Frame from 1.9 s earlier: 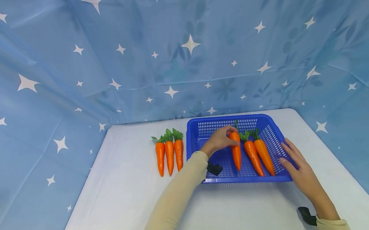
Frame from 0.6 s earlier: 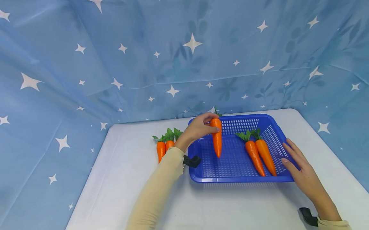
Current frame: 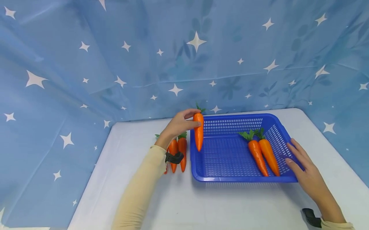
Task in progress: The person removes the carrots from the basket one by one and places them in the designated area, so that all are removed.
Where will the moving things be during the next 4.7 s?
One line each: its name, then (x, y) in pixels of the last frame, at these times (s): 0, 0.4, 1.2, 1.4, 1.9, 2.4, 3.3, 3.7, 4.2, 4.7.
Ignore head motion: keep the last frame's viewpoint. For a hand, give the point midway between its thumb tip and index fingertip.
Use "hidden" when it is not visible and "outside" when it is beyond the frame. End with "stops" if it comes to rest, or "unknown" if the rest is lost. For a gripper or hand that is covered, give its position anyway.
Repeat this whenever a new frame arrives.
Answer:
orange toy carrot: (199, 130) (185, 132) (156, 150) (154, 155) (155, 156) (155, 157) (158, 154) stops
left hand: (203, 118) (190, 120) (162, 138) (159, 142) (161, 143) (162, 139) (182, 110) (197, 103) (216, 102) (234, 106)

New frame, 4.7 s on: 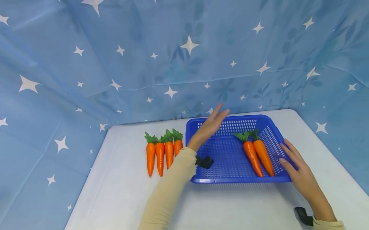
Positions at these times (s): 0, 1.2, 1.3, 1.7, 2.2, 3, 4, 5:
orange toy carrot: (252, 158) (252, 158) (252, 158) (252, 158) (251, 159) (249, 158) (242, 147) (221, 138)
left hand: (228, 107) (249, 117) (250, 119) (256, 128) (257, 140) (254, 145) (246, 135) (225, 124)

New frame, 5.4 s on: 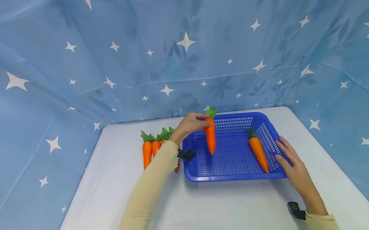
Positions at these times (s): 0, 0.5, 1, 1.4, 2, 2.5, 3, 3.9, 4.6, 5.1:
orange toy carrot: (210, 135) (199, 133) (185, 132) (172, 134) (152, 143) (138, 152) (136, 156) stops
left hand: (214, 120) (202, 119) (187, 119) (174, 121) (154, 129) (140, 138) (139, 143) (143, 142) (147, 122) (167, 108)

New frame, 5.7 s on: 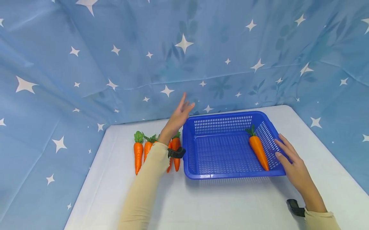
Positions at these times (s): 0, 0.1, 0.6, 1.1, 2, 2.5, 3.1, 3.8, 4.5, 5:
lighter orange toy carrot: (258, 152) (258, 152) (258, 152) (258, 152) (258, 152) (259, 153) (261, 152) (260, 150) (252, 144) (244, 142)
left hand: (192, 97) (196, 97) (217, 99) (233, 108) (258, 127) (264, 134) (267, 140) (265, 138) (260, 132) (252, 130)

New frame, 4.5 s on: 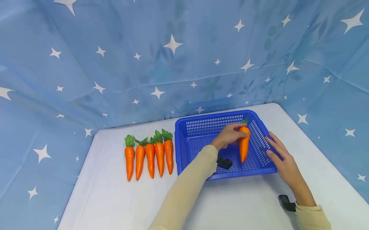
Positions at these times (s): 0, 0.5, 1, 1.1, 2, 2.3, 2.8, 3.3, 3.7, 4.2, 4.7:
lighter orange toy carrot: (244, 143) (236, 142) (229, 140) (227, 140) (202, 137) (192, 136) (164, 136) (146, 142) (130, 141) (117, 145) (112, 155)
left hand: (251, 131) (243, 129) (237, 127) (235, 127) (209, 122) (197, 120) (169, 120) (149, 125) (133, 126) (119, 131) (113, 141)

